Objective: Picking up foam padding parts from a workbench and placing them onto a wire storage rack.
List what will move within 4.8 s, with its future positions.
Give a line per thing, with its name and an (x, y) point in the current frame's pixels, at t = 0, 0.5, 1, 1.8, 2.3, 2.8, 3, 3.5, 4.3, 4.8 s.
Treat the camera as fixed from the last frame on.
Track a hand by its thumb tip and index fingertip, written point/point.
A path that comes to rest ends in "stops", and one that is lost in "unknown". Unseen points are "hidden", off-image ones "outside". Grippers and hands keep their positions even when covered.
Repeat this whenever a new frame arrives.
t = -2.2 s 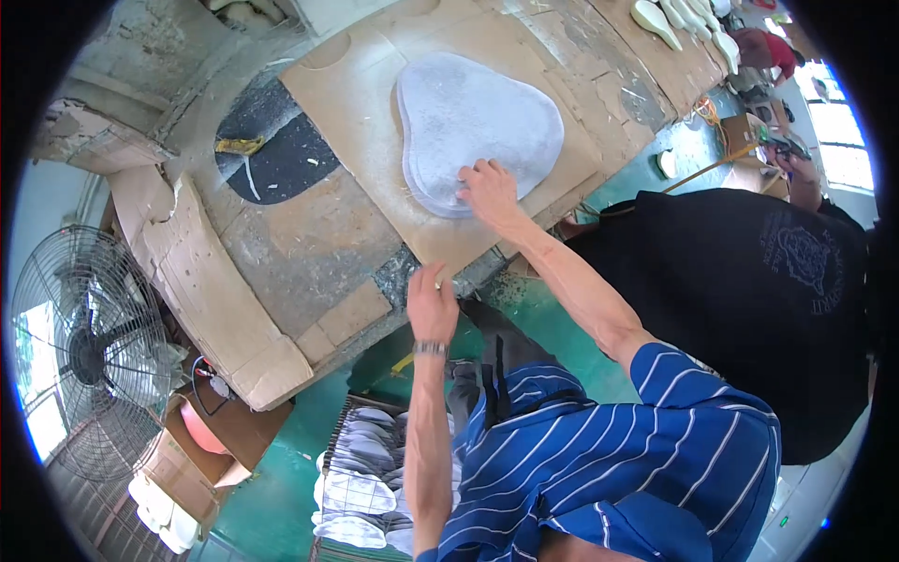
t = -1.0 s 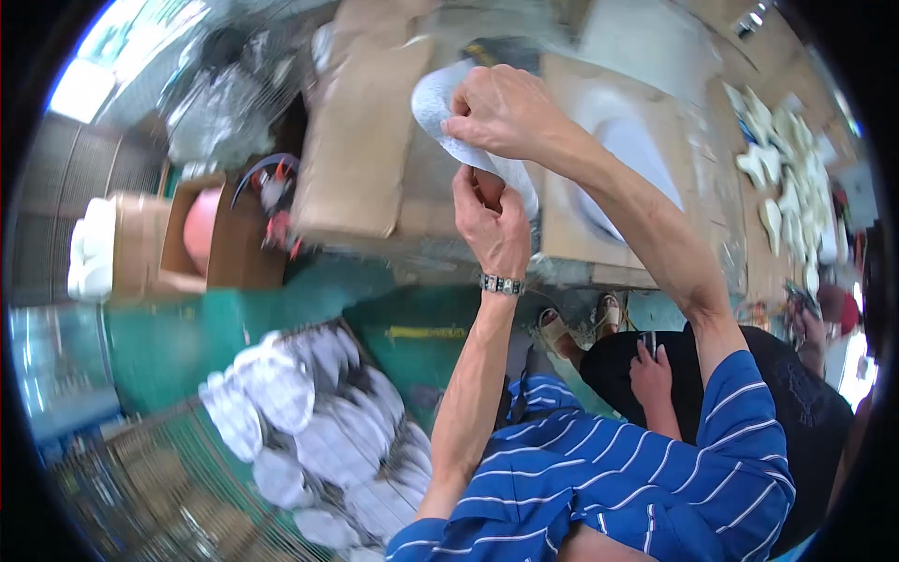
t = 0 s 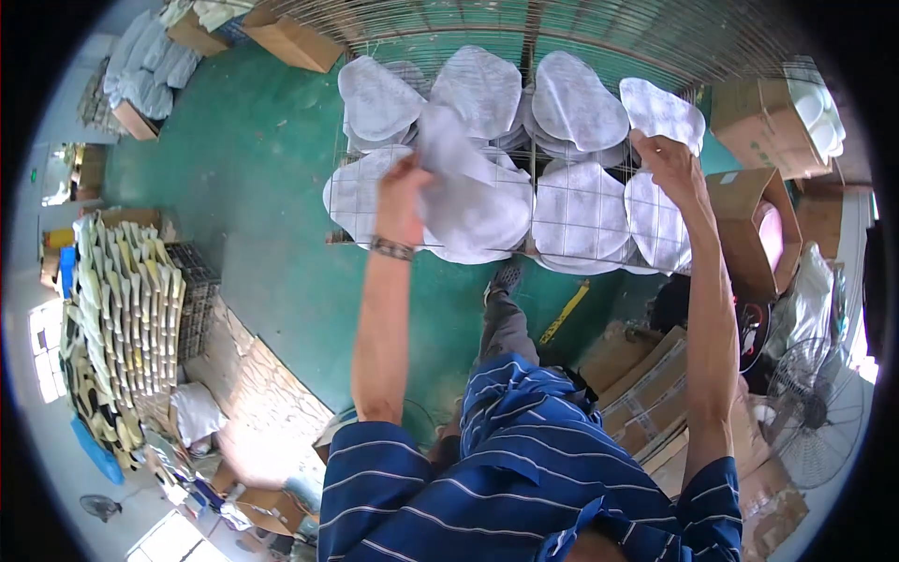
white saddle-shaped pad: (458, 176) (334, 182) (362, 196) (374, 199) stops
left hand: (428, 176)/(430, 153) (365, 216)/(360, 208) (391, 224)/(384, 213) (420, 236)/(416, 241) (439, 280)/(444, 273) (571, 265)/(572, 257) (584, 283)/(586, 274) (599, 317)/(599, 308) (624, 325)/(623, 315) (621, 327)/(620, 315)
right hand: (637, 137)/(646, 159) (575, 216)/(584, 216) (581, 263)/(581, 266) (591, 320)/(589, 322) (593, 352)/(589, 353) (619, 376)/(616, 370) (627, 404)/(624, 398) (621, 437)/(617, 431) (628, 442)/(624, 436) (623, 444)/(620, 438)

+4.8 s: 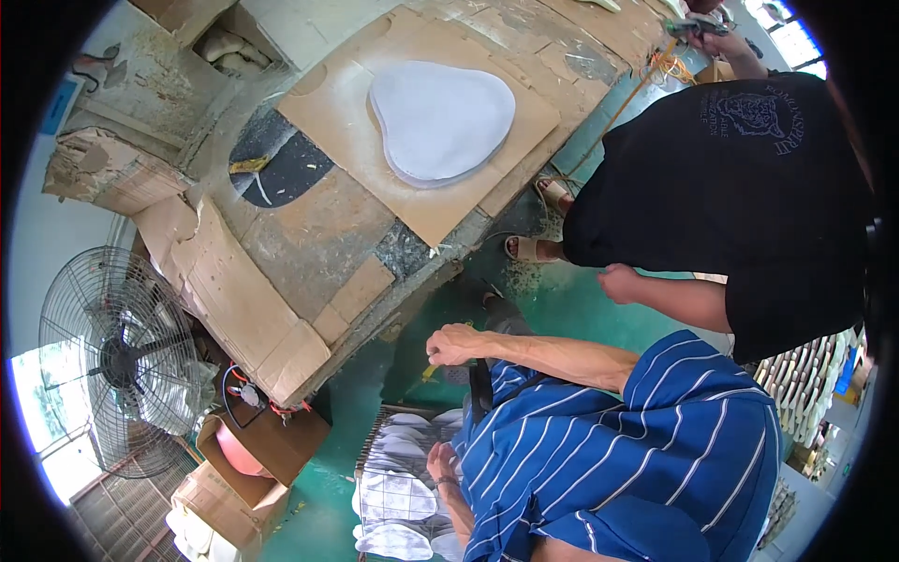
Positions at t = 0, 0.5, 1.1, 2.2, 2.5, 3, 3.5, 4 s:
white saddle-shaped pad: (440, 121) (440, 121) (440, 121) (434, 107) (419, 92) (302, 20) (322, 481) outside
left hand: (442, 443)/(437, 440) (443, 433)/(439, 429) (430, 408)/(426, 404) (438, 201)/(441, 188) (441, 195)/(443, 182) (407, 173)/(389, 161) (384, 388)/(370, 394) (492, 531)/(479, 539)
right hand: (434, 362)/(434, 355) (441, 344)/(441, 340) (448, 283)/(452, 282) (444, 166)/(446, 157) (443, 117)/(447, 119) (308, 24)/(326, 20) (330, 415)/(334, 391) outside/(438, 552)

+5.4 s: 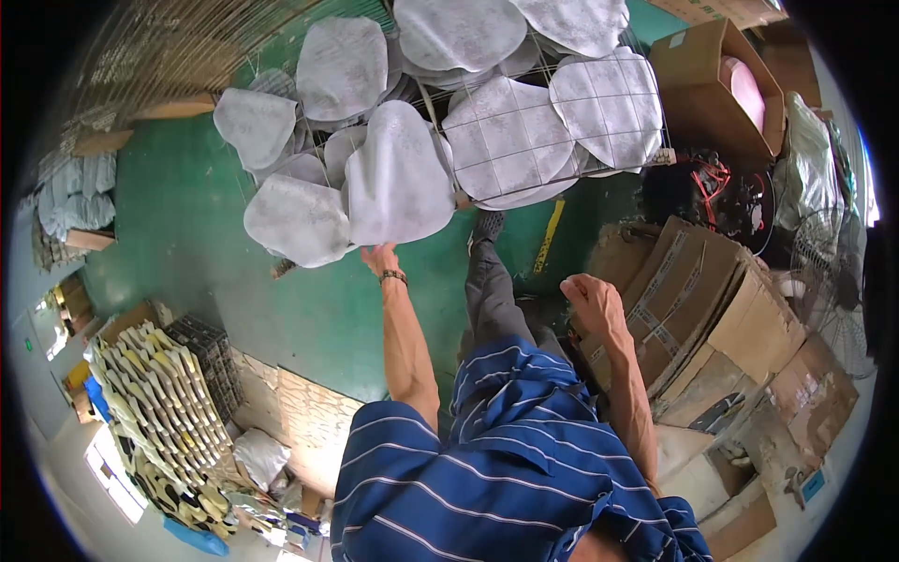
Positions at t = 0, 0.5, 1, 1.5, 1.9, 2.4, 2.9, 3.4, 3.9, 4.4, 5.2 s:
white saddle-shaped pad: (643, 476) (643, 476) (643, 476) (643, 476) (643, 476) (643, 476) (642, 482) (668, 519) (725, 518) (690, 415) (609, 118)
left hand: (391, 243)/(371, 245) (503, 239)/(498, 219) (600, 238)/(604, 225) (592, 295)/(601, 288) (593, 280)/(598, 276) (615, 303)/(617, 295) (638, 426)/(640, 435) (626, 428)/(631, 430) (673, 470)/(682, 461) (691, 390)/(693, 366) (607, 176)/(600, 155)
right hand: (569, 285)/(572, 285) (633, 346)/(626, 344) (626, 397)/(614, 394) (618, 403)/(611, 399) (624, 403)/(614, 399) (629, 435)/(623, 438) (631, 452)/(629, 455) (661, 524)/(656, 523) (708, 504)/(705, 505) (701, 359)/(700, 358) (576, 134)/(586, 130)

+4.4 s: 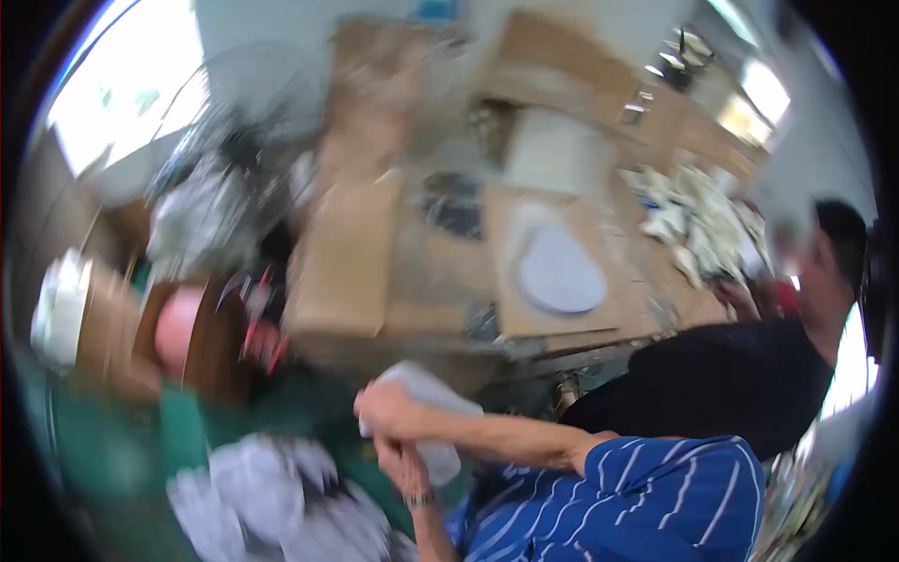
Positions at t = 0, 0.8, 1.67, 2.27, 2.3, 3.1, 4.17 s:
white saddle-shaped pad: (426, 414) outside (328, 560) (327, 555) (327, 555) outside outside
left hand: (405, 421)/(389, 411) (306, 552)/(297, 551) (346, 518)/(341, 512) (340, 510)/(337, 509) (341, 511)/(337, 511) (394, 498)/(389, 494) (429, 410)/(422, 404)
right hand: (376, 411)/(378, 407) outside (354, 533)/(350, 529) (363, 501)/(367, 494) (362, 504)/(368, 498) (420, 464)/(417, 457) (541, 297)/(550, 291)

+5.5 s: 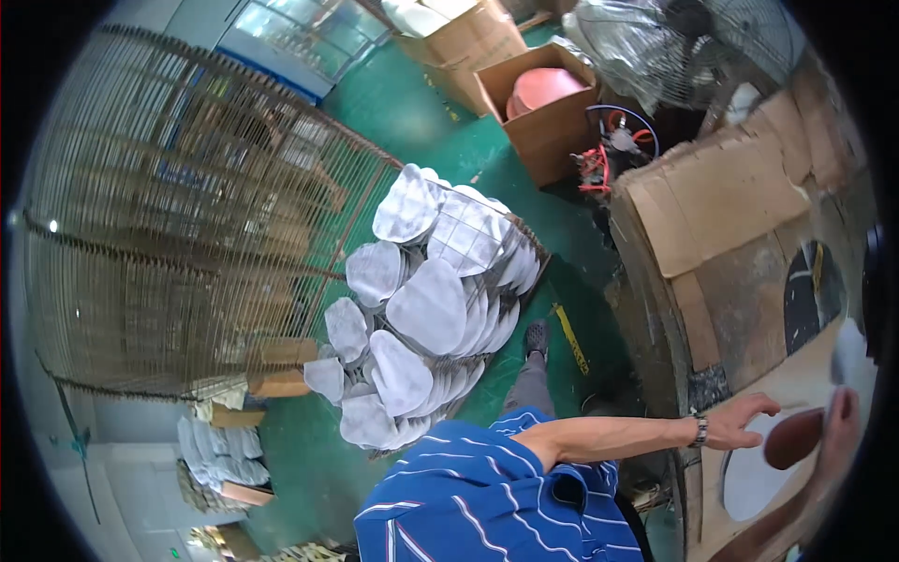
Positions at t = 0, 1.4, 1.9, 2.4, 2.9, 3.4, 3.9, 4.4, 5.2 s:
white saddle-shaped pad: (822, 400) (464, 221) (463, 233) stops
white saddle-shaped pad: (759, 475) (759, 475) (759, 475) (759, 475) (759, 475) (759, 475) (759, 475) (759, 475) (769, 460)
wire grid shelf: hidden hidden hidden hidden (272, 264) (305, 273) (403, 313) (427, 306) (427, 306)
left hand: (750, 442)/(771, 410) (453, 256)/(460, 251) (435, 260)/(426, 253) (423, 264)/(414, 260) (240, 229)/(226, 227) (267, 244)/(248, 244) (409, 313)/(397, 311) (465, 335)/(453, 325) (527, 337)/(530, 328)
right hand: (842, 392)/(843, 389) (426, 243)/(450, 245) (524, 282)/(536, 281) (538, 325)/(549, 328) (549, 308)/(558, 311) (574, 332)/(584, 337) (591, 359)/(601, 358) (587, 371)/(594, 372) (735, 448)/(743, 457)

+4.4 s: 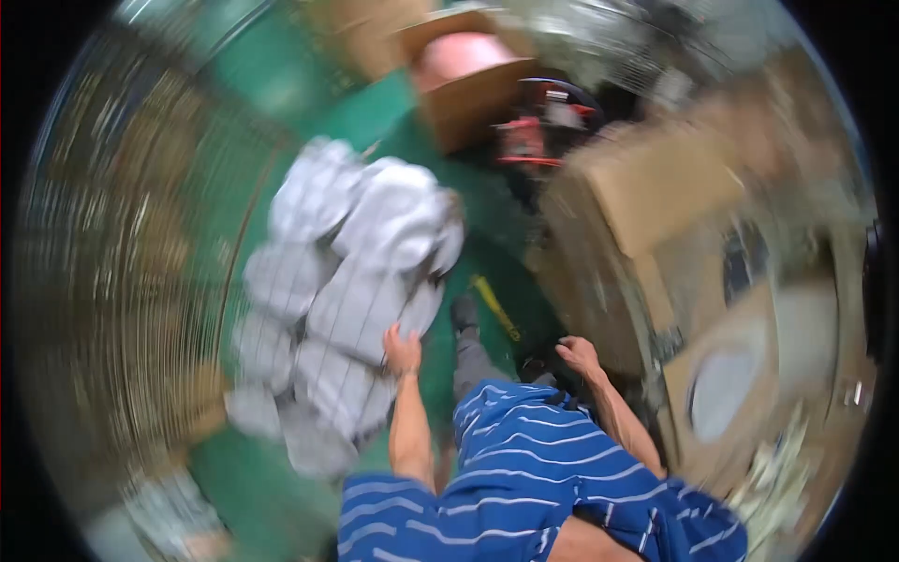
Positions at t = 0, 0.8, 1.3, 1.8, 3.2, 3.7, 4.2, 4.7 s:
white saddle-shaped pad: (721, 393) (725, 393) (727, 394) (758, 398) (532, 275) (340, 151) (318, 182) (319, 186)
left hand: (414, 333)/(397, 324) (487, 326)/(486, 315) (674, 386)/(687, 390) (683, 367)/(697, 359) (556, 291)/(542, 258) (333, 156)/(335, 147) (289, 221)/(283, 221) (295, 228)/(290, 220)
right hand: (558, 349)/(561, 348) (693, 388)/(701, 393) (697, 391)/(697, 392) (755, 411)/(753, 411) (586, 302)/(586, 289) (525, 272)/(532, 264) (509, 320)/(519, 313) (503, 317)/(513, 310)

